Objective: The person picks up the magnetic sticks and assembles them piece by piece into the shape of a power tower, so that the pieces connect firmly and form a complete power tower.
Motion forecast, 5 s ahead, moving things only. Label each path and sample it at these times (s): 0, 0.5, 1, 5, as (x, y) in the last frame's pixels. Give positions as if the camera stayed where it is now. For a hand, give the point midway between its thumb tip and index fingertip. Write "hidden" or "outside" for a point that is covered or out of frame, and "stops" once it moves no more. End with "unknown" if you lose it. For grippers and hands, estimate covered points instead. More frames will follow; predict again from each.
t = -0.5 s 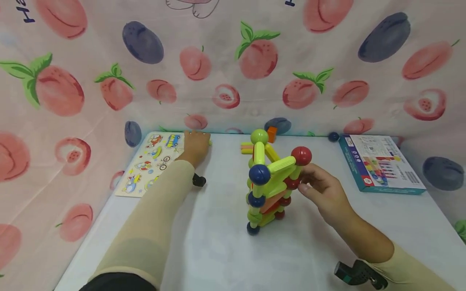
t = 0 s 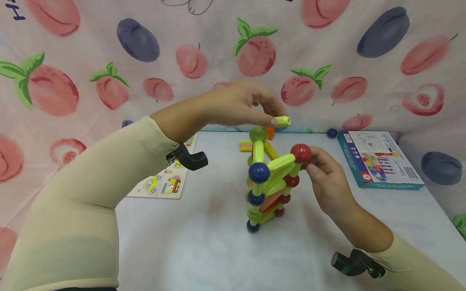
magnetic stick-and-ball tower: (271, 184) (273, 184) (272, 185) (267, 163)
short lime-green magnetic stick: (279, 121) (285, 144) (277, 132) (277, 132)
left hand: (281, 122) (287, 149) (246, 153) (250, 160)
right hand: (303, 157) (304, 152) (287, 193) (288, 130)

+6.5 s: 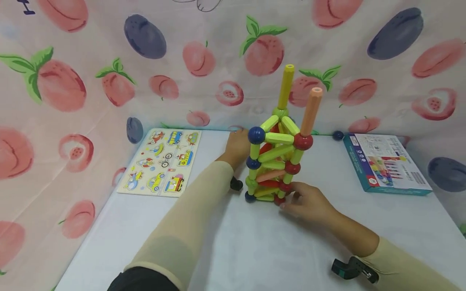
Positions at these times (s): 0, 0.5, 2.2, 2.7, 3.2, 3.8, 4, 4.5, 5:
long yellow magnetic stick: (285, 87) (285, 87) (285, 87) (285, 87) (285, 87) (285, 94) (284, 96) (284, 101) (285, 100)
long salmon-orange magnetic stick: (311, 112) (311, 112) (311, 112) (311, 112) (311, 112) (298, 110) stops
long lime-green magnetic stick: (254, 122) (256, 114) (260, 109) (263, 109) (267, 108) (273, 110) (273, 111) (274, 112) (274, 116)
dark blue magnetic ball: (338, 135) (338, 135) (329, 108) (270, 75) (278, 76) (293, 79) stops
left hand: (254, 138) (258, 119) (264, 110) (271, 97) (276, 83) (291, 88) stops
right hand: (283, 196) (283, 195) (328, 108) (276, 73) (324, 90) (293, 113) (299, 103) (286, 87) (287, 96)

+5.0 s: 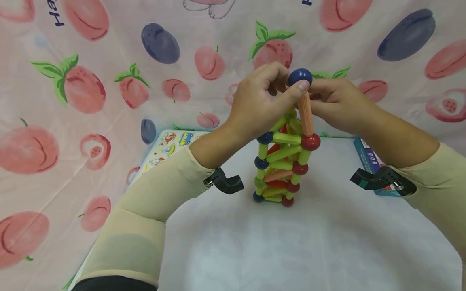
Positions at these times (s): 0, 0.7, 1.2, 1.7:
magnetic stick-and-ball tower: (280, 164) (280, 164) (284, 158) (291, 128)
long lime-green magnetic stick: (281, 118) (283, 107) stops
left hand: (299, 89) (252, 138) (263, 190) (269, 164)
right hand: (294, 98) (306, 166) (289, 190) (294, 163)

